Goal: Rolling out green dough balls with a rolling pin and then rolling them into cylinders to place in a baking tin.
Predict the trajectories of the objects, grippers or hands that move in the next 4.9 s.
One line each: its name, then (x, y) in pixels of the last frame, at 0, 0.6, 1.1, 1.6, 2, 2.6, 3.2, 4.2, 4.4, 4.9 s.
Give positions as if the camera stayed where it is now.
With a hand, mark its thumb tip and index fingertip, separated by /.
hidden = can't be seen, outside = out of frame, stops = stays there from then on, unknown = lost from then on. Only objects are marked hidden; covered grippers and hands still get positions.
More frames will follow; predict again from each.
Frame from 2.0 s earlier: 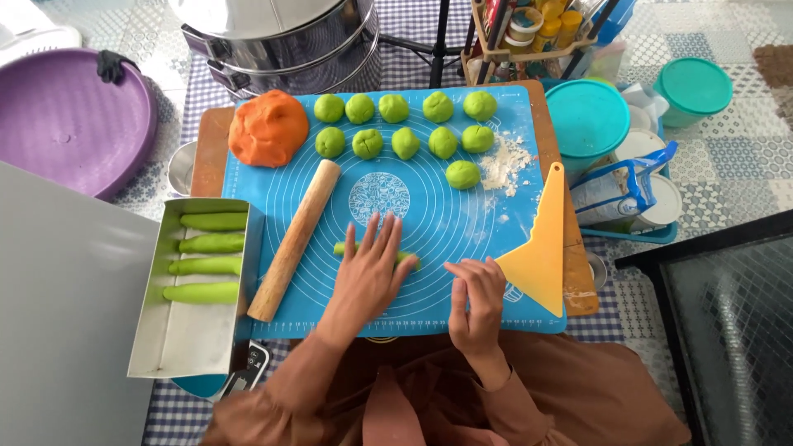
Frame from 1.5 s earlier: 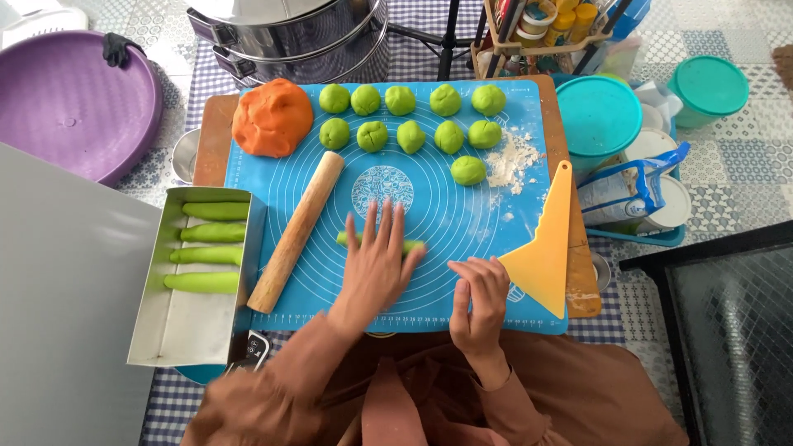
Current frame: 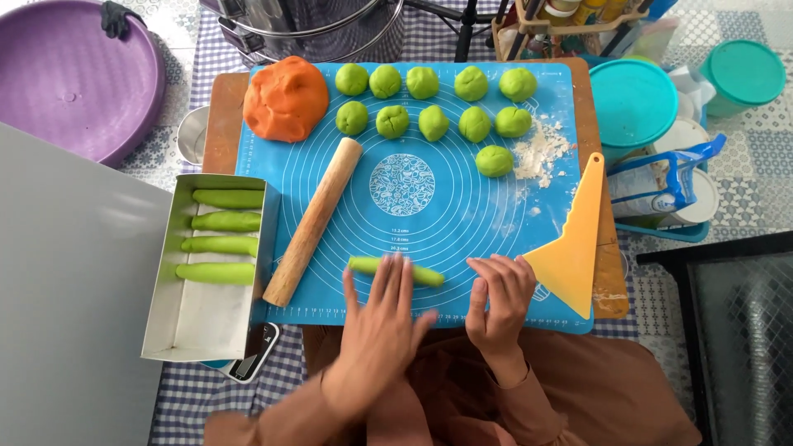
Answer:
green dough cylinder: (396, 270) (406, 233) (391, 287) (391, 285) (402, 259) (401, 273) (398, 274) (389, 284) (345, 299) (206, 311)
left hand: (440, 313)/(411, 262) (450, 246)/(431, 200) (355, 307)/(381, 264) (367, 290)/(380, 267) (375, 268)/(382, 243) (377, 278)/(380, 262) (363, 274)/(363, 252) (387, 297)/(395, 271) (342, 322)/(341, 283) (207, 317)/(213, 294)
right hand: (478, 278)/(464, 260) (481, 276)/(465, 258) (476, 276)/(468, 258) (424, 305)/(426, 277) (427, 288)/(422, 260) (427, 283)/(422, 269) (435, 290)/(441, 270) (447, 284)/(446, 269) (453, 279)/(451, 266) (462, 270)/(458, 261)

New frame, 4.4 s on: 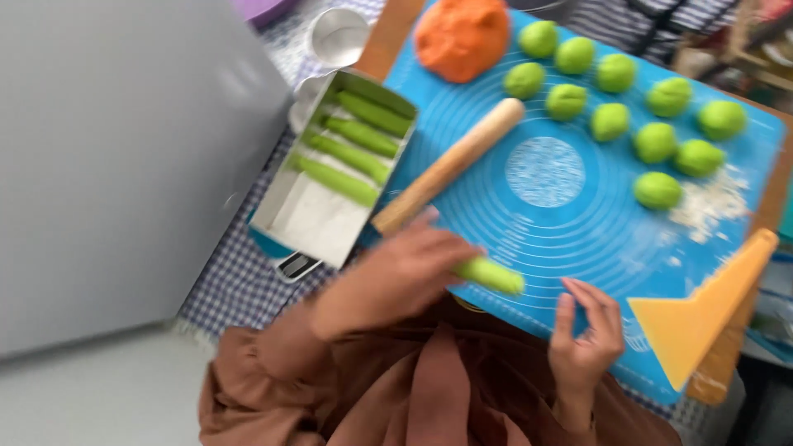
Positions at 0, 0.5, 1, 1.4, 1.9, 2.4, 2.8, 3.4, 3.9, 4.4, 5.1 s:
green dough cylinder: (473, 266) (316, 202) (334, 211) (333, 207) (334, 204) (341, 200) (348, 191) stops
rectangular metal baking tin: (337, 168) (337, 168) (337, 168) (337, 168) (337, 168) (363, 160) (353, 164) (370, 148) (357, 152) (373, 155) (373, 155)
wooden rolling pin: (449, 167) (449, 167) (449, 167) (449, 167) (449, 167) (449, 167) (449, 167) (457, 171) (454, 184) (486, 202) (486, 202)
green dough ball: (657, 191) (657, 191) (657, 191) (657, 191) (657, 191) (657, 191) (657, 191) (657, 191) (657, 191) (657, 191) (605, 245)
left hand: (454, 285)/(479, 249) (314, 208)/(329, 190) (339, 213)/(343, 216) (280, 186)/(287, 187) (302, 174)/(301, 181) (311, 178)/(315, 172) (301, 166)/(303, 172) (309, 145)/(305, 166) (300, 171)/(294, 147) (515, 277)/(525, 265) (511, 274)/(523, 255)
right hand: (561, 296)/(565, 282) (570, 291)/(571, 280) (572, 287)/(573, 278) (573, 286)/(572, 276) (350, 221)/(360, 206) (381, 221)/(390, 219) (372, 216)/(377, 198) (426, 227)/(400, 204) (430, 241)/(406, 221) (679, 226)/(737, 200) (583, 248)/(625, 232)

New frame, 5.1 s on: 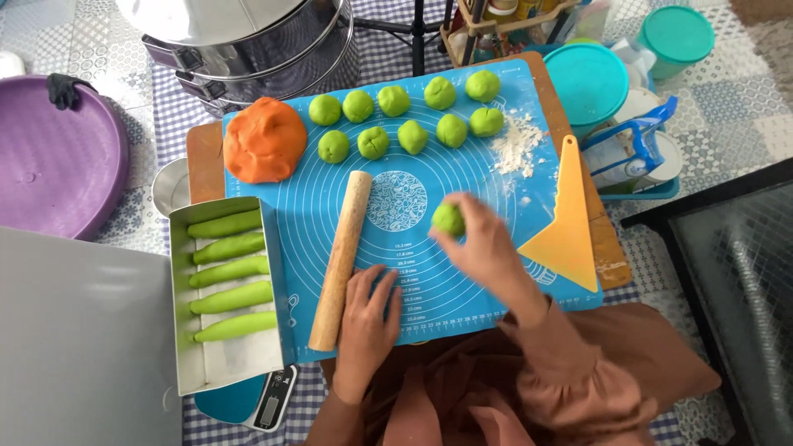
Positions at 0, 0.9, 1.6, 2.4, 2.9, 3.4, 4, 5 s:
wooden rolling pin: (341, 260) (309, 258) (306, 258) (418, 260) (426, 245) (430, 235) (436, 265) (444, 291)
green dough ball: (449, 219) (437, 259) (431, 256) (449, 266) stops
left hand: (399, 293)/(395, 273) (322, 279)/(329, 247) (321, 266)/(304, 229) (420, 272)/(440, 239) (422, 212)/(425, 173) (421, 204)/(421, 156) (436, 248)/(421, 208) (456, 307)/(431, 262)
right hand: (435, 234)/(447, 204) (420, 271)/(425, 242) (414, 268)/(403, 251) (460, 245)/(451, 229) (441, 215)/(450, 214) (446, 192)/(444, 156) (462, 251)/(462, 211) (469, 293)/(471, 262)

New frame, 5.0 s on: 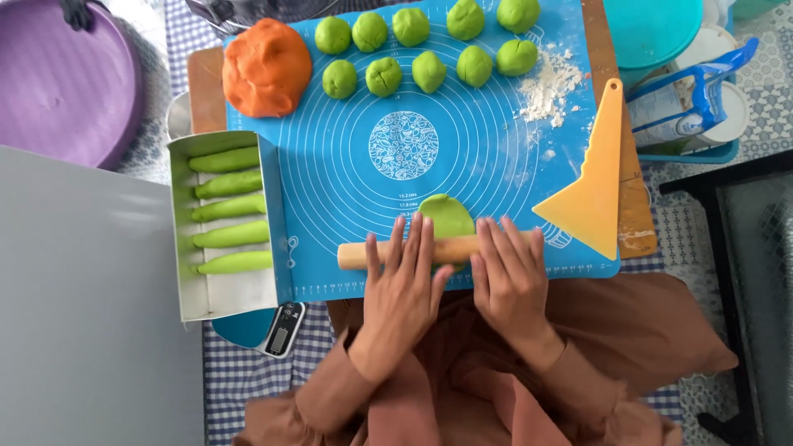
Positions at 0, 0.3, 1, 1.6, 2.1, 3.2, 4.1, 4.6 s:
wooden rolling pin: (441, 250) (430, 247) (433, 215) (435, 183) (438, 221) (439, 265) (461, 194) (453, 209)
left hand: (453, 268)/(431, 218) (434, 210)/(441, 167) (449, 161)/(438, 118) (442, 105)/(415, 62) (444, 191)/(415, 147) (447, 289)/(432, 241) (492, 132)/(484, 82) (478, 168)/(455, 117)
right hand: (470, 255)/(476, 221) (458, 218)/(464, 169) (449, 152)/(464, 99) (446, 93)/(462, 44) (453, 180)/(470, 129) (457, 305)/(488, 261) (489, 167)/(501, 113) (479, 198)/(488, 149)

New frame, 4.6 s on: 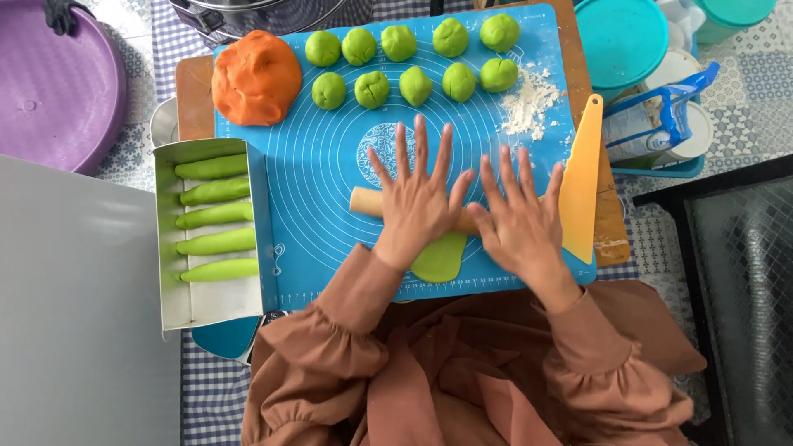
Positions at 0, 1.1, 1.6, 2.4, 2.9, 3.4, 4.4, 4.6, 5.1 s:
wooden rolling pin: (446, 216) (445, 281) (353, 249) (356, 250) (358, 252) (380, 212) (432, 234) (430, 243) (433, 244)
green dough ball: (440, 244) (440, 244) (434, 236) (433, 263) (424, 159) (431, 214) stops
left hand: (471, 176)/(449, 126) (422, 302)/(424, 273) (375, 284)/(362, 256) (368, 283)/(358, 248) (373, 284)/(364, 253) (381, 278)/(363, 231) (441, 216)/(436, 169) (439, 236)/(426, 190) (432, 278)/(414, 231)
right hand: (472, 206)/(481, 158) (468, 289)/(476, 244) (433, 201)/(446, 170) (442, 245)/(448, 240) (438, 190)/(443, 177) (484, 247)/(477, 224) (445, 210)/(449, 160) (450, 275)/(454, 222) (459, 300)/(462, 248)

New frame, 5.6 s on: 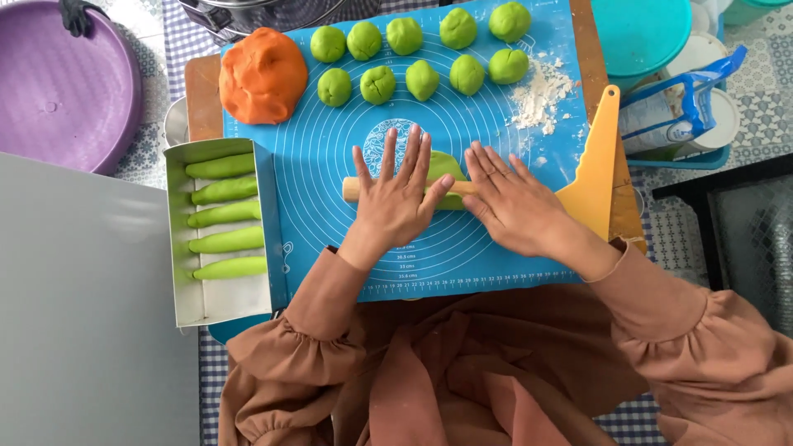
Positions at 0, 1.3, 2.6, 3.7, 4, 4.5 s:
wooden rolling pin: (444, 191) (441, 224) (449, 269) (436, 217) (437, 203) (435, 153)
left hand: (450, 183)/(427, 139) (397, 246)/(413, 216) (418, 281)/(420, 288) (427, 251)/(425, 213) (446, 249)/(420, 192) (435, 133)/(415, 84)
right hand: (467, 203)/(466, 155) (472, 256)/(462, 228) (474, 279)/(464, 274) (475, 241)/(451, 215) (473, 234)/(454, 198) (457, 150)/(463, 97)

